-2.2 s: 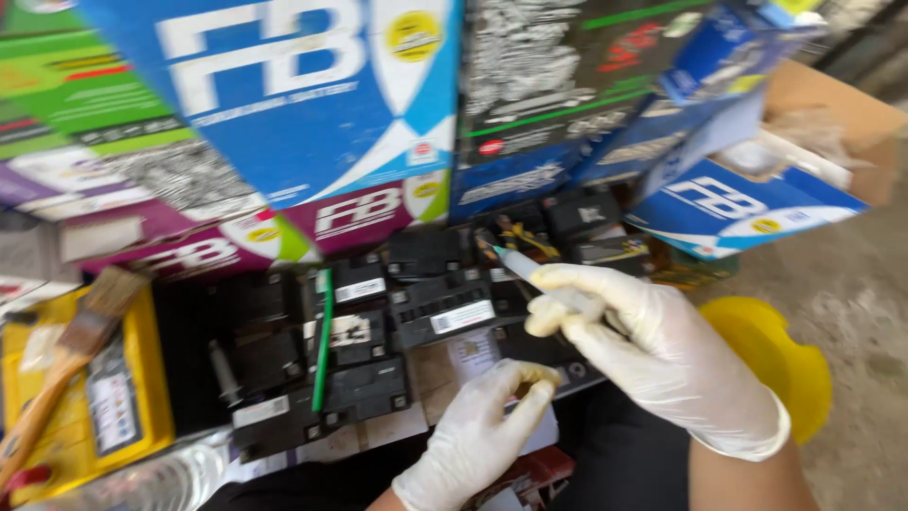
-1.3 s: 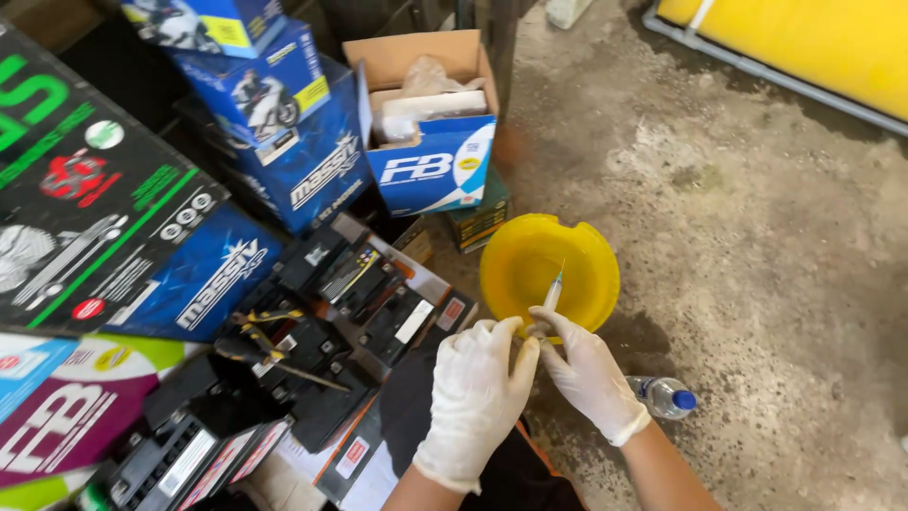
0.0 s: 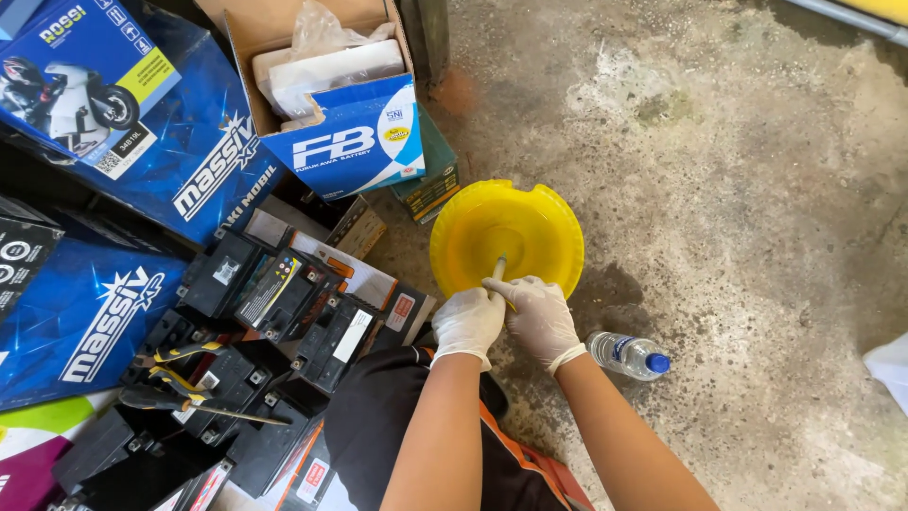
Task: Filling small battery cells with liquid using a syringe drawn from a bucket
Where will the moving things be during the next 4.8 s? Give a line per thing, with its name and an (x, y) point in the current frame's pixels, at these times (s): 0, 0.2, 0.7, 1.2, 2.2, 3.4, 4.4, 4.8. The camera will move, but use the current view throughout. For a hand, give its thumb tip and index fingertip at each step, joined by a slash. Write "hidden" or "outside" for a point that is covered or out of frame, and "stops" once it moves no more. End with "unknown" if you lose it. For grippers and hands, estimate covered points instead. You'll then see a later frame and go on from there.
left hand: (489, 292)/(486, 308) (490, 287)/(487, 306) (493, 289)/(485, 310) (489, 289)/(482, 307) (489, 302)/(480, 320) stops

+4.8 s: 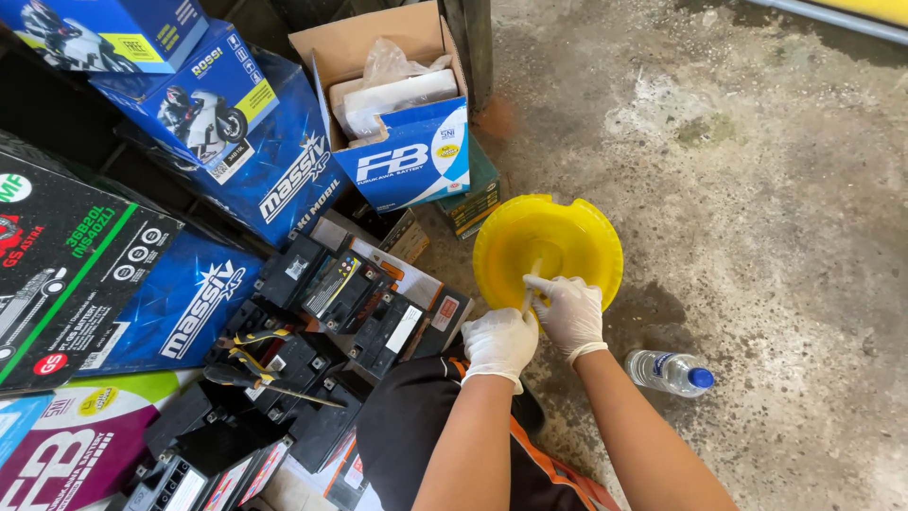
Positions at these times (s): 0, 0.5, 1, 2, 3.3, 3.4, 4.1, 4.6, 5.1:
clear plastic syringe with green needle hub: (531, 287) (531, 289) (530, 289) (548, 304) outside outside outside outside outside
left hand: (528, 310)/(514, 327) (528, 309)/(514, 330) (527, 310)/(512, 331) (552, 346)/(518, 342) outside outside outside outside outside
right hand: (535, 299)/(525, 286) (536, 299)/(524, 283) (535, 300)/(524, 282) (540, 311)/(539, 291) outside outside outside outside outside

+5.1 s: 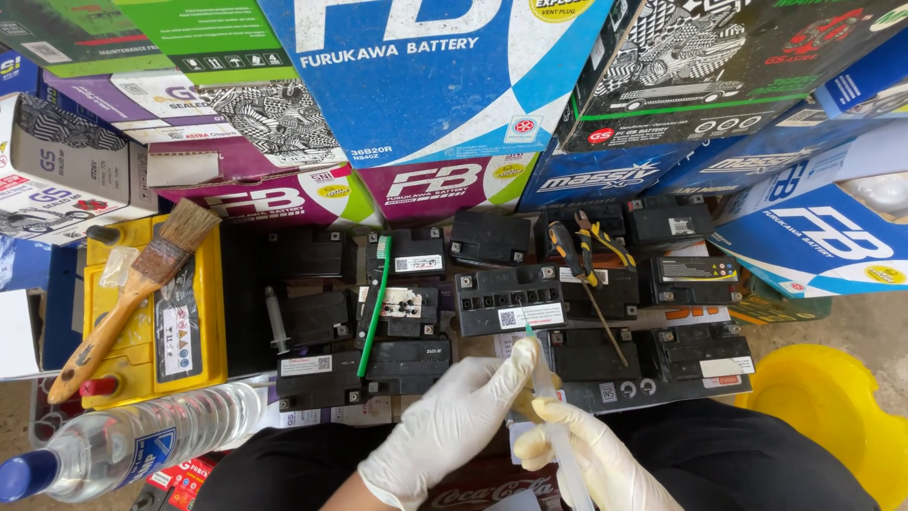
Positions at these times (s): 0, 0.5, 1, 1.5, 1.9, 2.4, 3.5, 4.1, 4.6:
clear plastic syringe with green needle hub: (550, 409) (564, 395) (557, 372) (562, 371) (562, 370) (563, 368) (573, 369) stops
left hand: (530, 340)/(555, 412) (413, 269)/(426, 252) (444, 260)/(474, 248) (444, 265)/(474, 248) (437, 271)/(474, 249) (442, 268)/(472, 248) stops
right hand: (575, 455)/(548, 406) (596, 437)/(557, 381) (650, 445)/(542, 325) (664, 462)/(549, 350) (630, 413)/(552, 353) (645, 449)/(549, 348) (639, 437)/(555, 344) stops

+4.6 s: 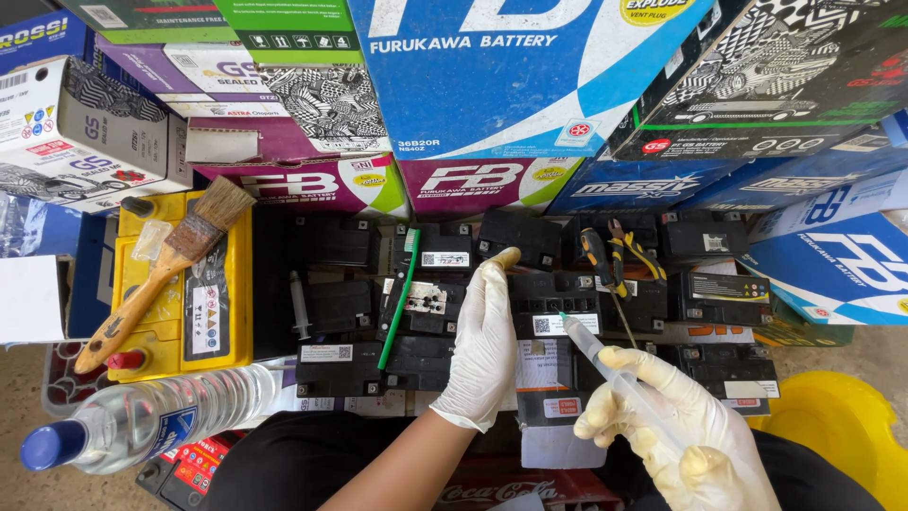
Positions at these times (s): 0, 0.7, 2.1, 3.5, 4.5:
left hand: (490, 270)/(516, 250) (491, 268)/(516, 252) (488, 271)/(514, 251) (518, 273)/(515, 255) (519, 272)/(516, 253)
right hand: (709, 458)/(601, 357) (703, 461)/(588, 360) (710, 426)/(602, 347) (681, 425)/(595, 356) (656, 401)/(590, 354)

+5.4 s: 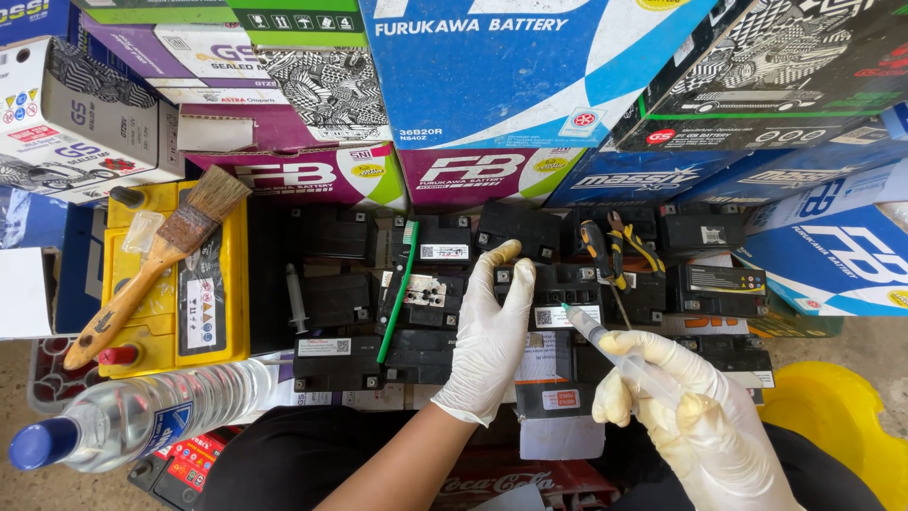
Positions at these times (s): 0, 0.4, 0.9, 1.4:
right hand: (700, 401)/(602, 344) (703, 392)/(604, 339) (712, 389)/(607, 337) (710, 382)/(609, 335)

